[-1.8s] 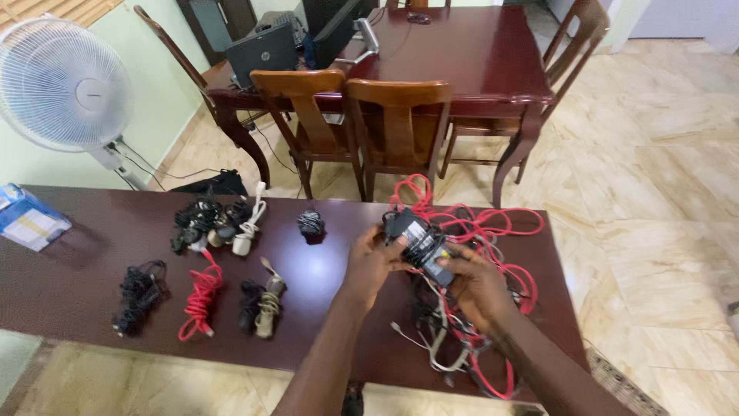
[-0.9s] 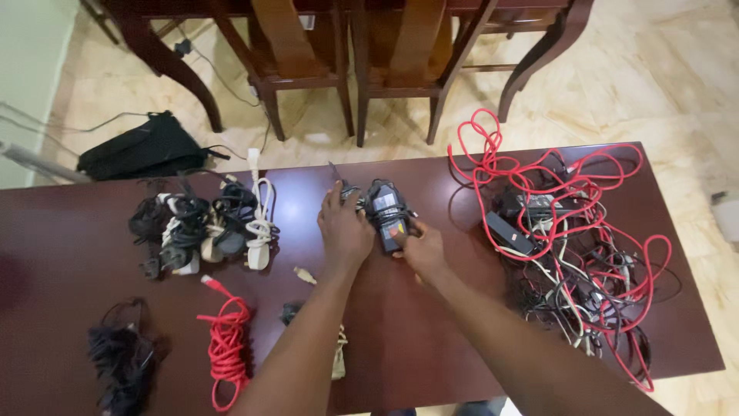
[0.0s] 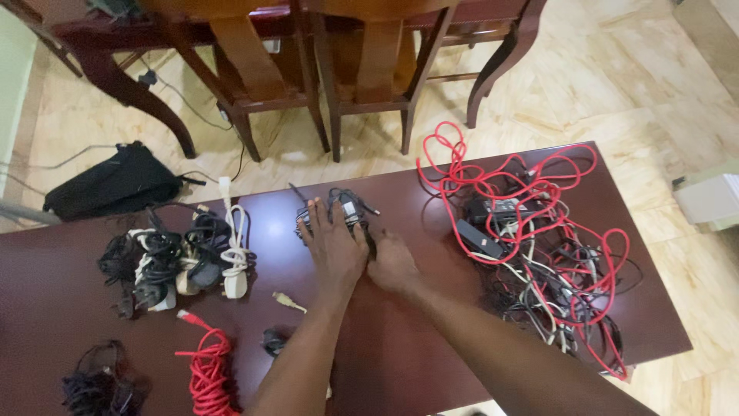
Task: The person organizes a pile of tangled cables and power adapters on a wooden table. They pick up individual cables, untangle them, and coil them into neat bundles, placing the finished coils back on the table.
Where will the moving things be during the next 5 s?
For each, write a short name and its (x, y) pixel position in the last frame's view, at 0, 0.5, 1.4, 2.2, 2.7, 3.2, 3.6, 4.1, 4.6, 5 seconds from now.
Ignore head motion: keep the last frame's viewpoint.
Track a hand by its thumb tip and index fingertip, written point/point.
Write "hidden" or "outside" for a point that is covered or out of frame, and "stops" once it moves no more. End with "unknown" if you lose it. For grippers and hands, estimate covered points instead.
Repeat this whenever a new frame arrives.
black power adapter with white label: (348, 214) (353, 237) stops
small black adapter with wrapped cord: (309, 222) (316, 241) stops
black power adapter with yellow sticker: (479, 239) (516, 262) hidden (695, 366) hidden hidden hidden hidden outside (726, 269)
tangled pile of cables: (537, 260) (537, 260) (567, 286) (587, 292) (615, 313) (623, 316) (619, 313) (567, 286) (608, 325) (672, 370)
left hand: (354, 224)/(332, 200) (485, 229)/(478, 235) (527, 277)/(537, 279) (565, 257)/(541, 226) (622, 195)/(602, 199) outside (606, 242)/(572, 196) (527, 211)/(511, 214) (591, 197)/(593, 209) (696, 250)/(674, 232)
right hand: (371, 255)/(371, 230) (498, 256)/(496, 247) (619, 261)/(609, 255) outside outside (649, 212)/(635, 201) (704, 179)/(684, 197) (718, 202)/(687, 221) outside outside

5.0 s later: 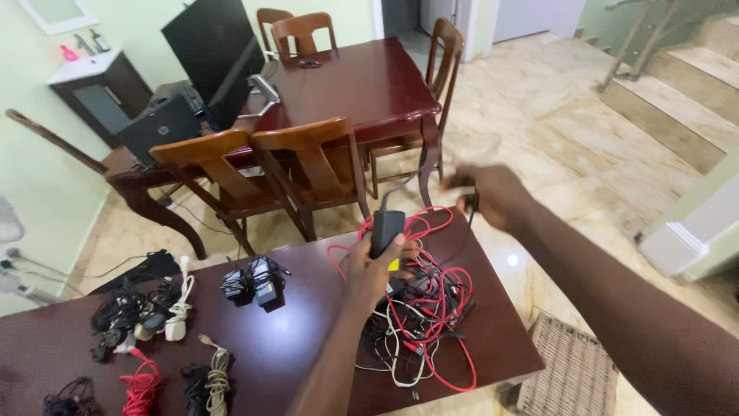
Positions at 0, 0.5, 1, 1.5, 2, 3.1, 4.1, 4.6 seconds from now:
black power adapter with yellow sticker: (388, 239) (393, 225) (381, 198) (385, 208) (387, 195) (397, 206) (413, 239) (392, 216)
left hand: (402, 237)/(404, 231) (372, 215)/(404, 216) (368, 208)/(372, 194) (386, 221)/(388, 207) (397, 210)/(390, 196) (387, 229)/(386, 204) (400, 261)/(402, 230) (387, 235)/(383, 214)
right hand: (460, 164)/(450, 178) (423, 204)/(411, 183) (399, 267)/(395, 271) (402, 289)/(426, 293) (408, 283)/(406, 259) (409, 209)/(405, 222) (415, 199)/(423, 211) (413, 237)/(421, 256)

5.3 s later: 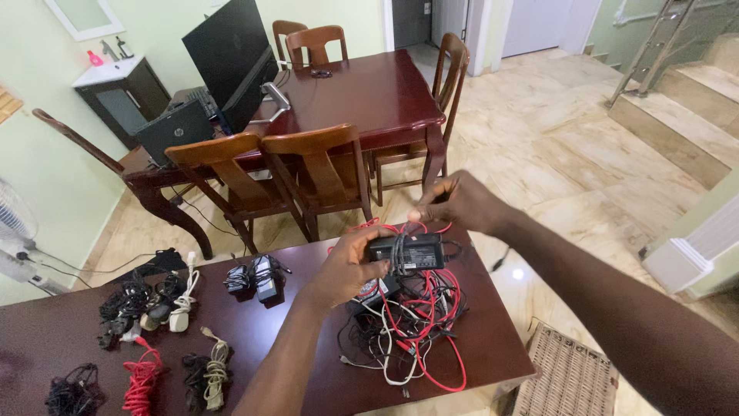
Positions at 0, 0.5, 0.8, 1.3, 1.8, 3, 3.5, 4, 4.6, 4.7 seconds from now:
black power adapter with yellow sticker: (406, 252) (376, 222) (378, 235) (402, 242) (381, 235) (395, 263) (398, 280) (395, 282) (403, 277) (401, 277)
left hand: (394, 270)/(401, 241) (375, 241)/(372, 221) (371, 248)/(365, 231) (389, 263)/(392, 237) (384, 252)/(376, 234) (386, 283)/(390, 269) (374, 285)/(383, 258) (385, 274)/(397, 268) (401, 273)/(397, 251) (407, 275)/(402, 254)
right hand: (414, 216)/(416, 220) (408, 250)/(419, 269) (411, 259)/(412, 254) (414, 227)/(411, 236) (421, 273)/(424, 281) (427, 264)/(424, 253) (433, 248)/(439, 240) (423, 251)/(425, 239) (425, 258)/(422, 248) (426, 258)/(422, 252)

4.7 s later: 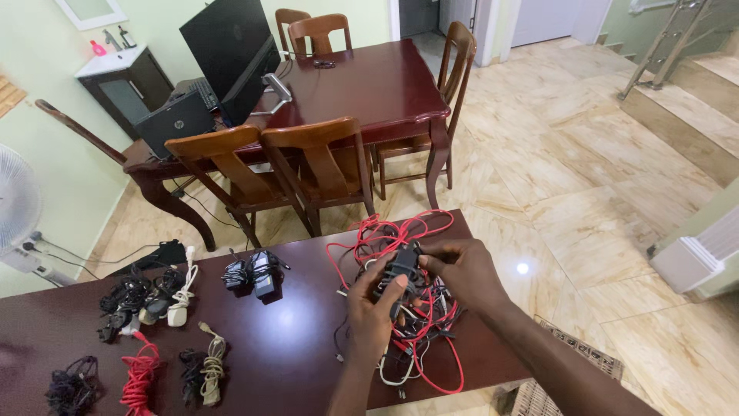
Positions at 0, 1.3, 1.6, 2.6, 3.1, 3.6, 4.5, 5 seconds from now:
black power adapter with yellow sticker: (398, 278) (402, 272) (425, 253) (316, 263) (259, 272) (260, 272) (251, 274) (243, 282)
left hand: (403, 277)/(399, 254) (384, 272)/(403, 249) (408, 263)/(386, 222) (322, 287)/(310, 263) (268, 289)/(254, 276) (262, 288)/(247, 276) (265, 291)/(241, 277) (344, 309)/(343, 304)
right hand: (424, 259)/(421, 253) (438, 226)/(425, 240) (448, 229)/(426, 231) (324, 252)/(328, 247) (265, 292)/(276, 265) (275, 292)/(282, 262) (280, 302)/(280, 270) (374, 291)/(374, 286)

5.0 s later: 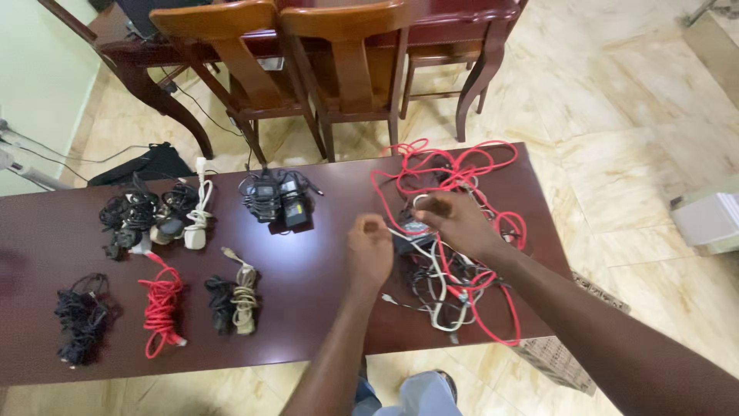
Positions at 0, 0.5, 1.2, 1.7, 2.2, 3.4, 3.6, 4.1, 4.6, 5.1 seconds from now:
long red cable: (450, 173) (450, 173) (502, 178) (516, 84) (485, 146) (478, 143) (503, 162) (475, 137) (481, 61) (501, 37)
tangled pile of cables: (450, 260) (460, 240) (502, 255) (481, 264) stops
left hand: (382, 232)/(381, 226) (448, 284)/(441, 284) (492, 230)/(472, 211) (500, 128)/(491, 157) (501, 49)/(504, 96) (464, 152)/(456, 159) (491, 118)/(475, 117) (518, 48)/(496, 70) outside outside
right hand: (420, 216)/(418, 210) (481, 278)/(475, 272) (576, 188)/(551, 181) (597, 115)/(587, 111) (497, 181)/(492, 176) (544, 188)/(543, 177) (529, 220)/(538, 188) (517, 171)/(508, 152) (528, 203)/(533, 192) (524, 102)/(518, 82)

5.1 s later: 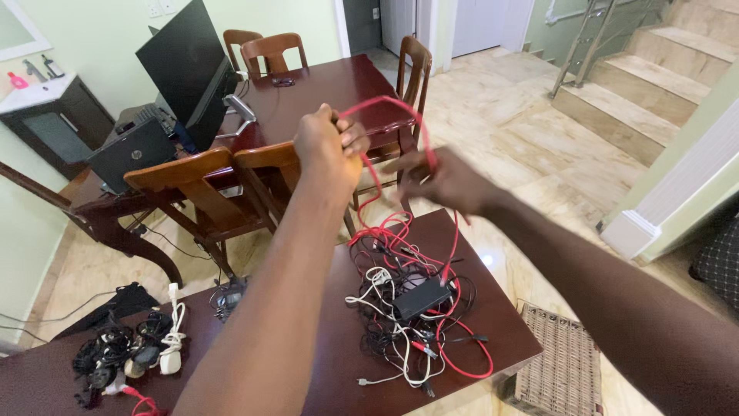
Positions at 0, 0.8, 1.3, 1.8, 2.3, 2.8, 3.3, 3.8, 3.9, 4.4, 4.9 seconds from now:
long red cable: (387, 150) (428, 122) (432, 146) (472, 109) (443, 143) (427, 106) (437, 143) (430, 180) (437, 192) (468, 177) (452, 210)
left hand: (329, 104)/(333, 114) (387, 158)/(390, 162) (400, 84)/(407, 95) (423, 195)/(420, 206) (413, 114)/(417, 138) (382, 105)/(389, 129) (383, 132)/(391, 151) (374, 197)/(372, 200) (378, 197)/(373, 194) (448, 157)/(457, 171) (393, 113)/(411, 129)
right hand: (398, 189)/(395, 178) (451, 112)/(441, 98) (416, 177)/(421, 197) (467, 61)/(456, 89) (441, 188)/(443, 193) (482, 77)/(473, 95) (473, 114)/(472, 131) (482, 127)/(473, 114) (470, 116)/(454, 112) (484, 72)/(475, 75) (452, 120)/(442, 148)

